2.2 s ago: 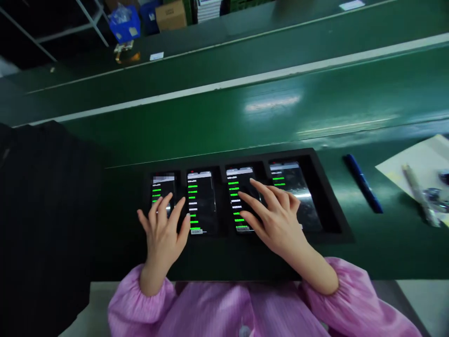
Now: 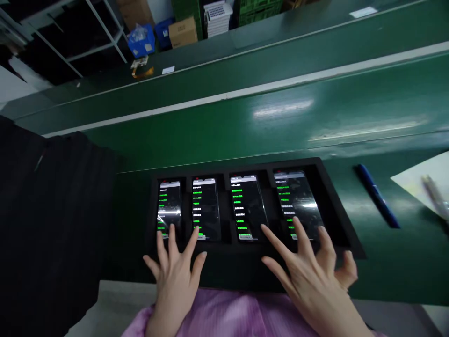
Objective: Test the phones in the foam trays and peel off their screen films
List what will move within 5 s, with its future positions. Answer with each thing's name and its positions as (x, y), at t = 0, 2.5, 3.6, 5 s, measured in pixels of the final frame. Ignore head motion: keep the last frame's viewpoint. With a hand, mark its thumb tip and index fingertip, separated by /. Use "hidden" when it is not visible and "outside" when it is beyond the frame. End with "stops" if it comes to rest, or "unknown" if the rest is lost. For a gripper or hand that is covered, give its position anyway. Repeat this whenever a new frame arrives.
left hand: (195, 246)/(192, 225) (164, 242)/(165, 229) (166, 240)/(166, 227) (165, 236)/(156, 220)
right hand: (266, 249)/(263, 223) (307, 236)/(304, 223) (262, 226)/(256, 213) (262, 236)/(256, 223)

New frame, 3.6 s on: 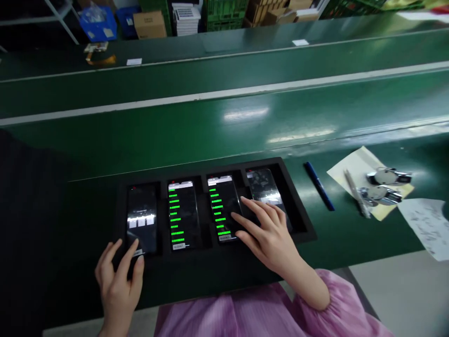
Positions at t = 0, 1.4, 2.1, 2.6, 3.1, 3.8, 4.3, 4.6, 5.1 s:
left hand: (138, 257)/(137, 242) (137, 252)/(125, 235) (143, 262)/(138, 246) (144, 261)/(139, 246) (145, 260)/(139, 243) (155, 245)/(145, 226) (158, 262)/(149, 245) (166, 257)/(158, 240) (134, 259)/(121, 249)
right hand: (239, 226)/(233, 214) (239, 236)/(233, 223) (237, 230)/(234, 224) (233, 225)/(229, 213) (180, 242)/(180, 227) (190, 246)/(190, 231) stops

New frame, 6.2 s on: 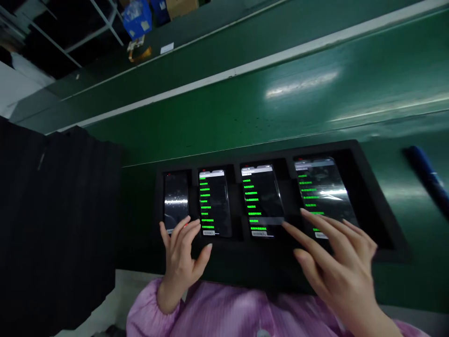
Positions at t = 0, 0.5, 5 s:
left hand: (203, 240)/(200, 228) (211, 235)/(209, 221) (165, 161)/(170, 159)
right hand: (293, 241)/(283, 223) (356, 246)/(335, 229) unknown

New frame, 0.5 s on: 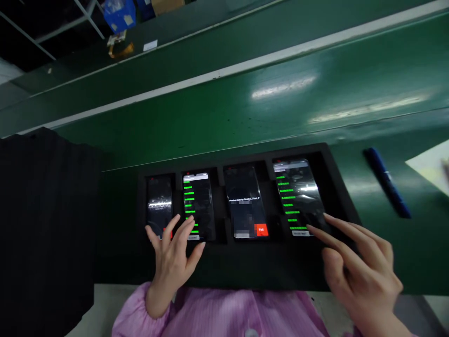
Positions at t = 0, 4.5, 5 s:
left hand: (195, 239)/(193, 225) (148, 163)/(154, 162) unknown

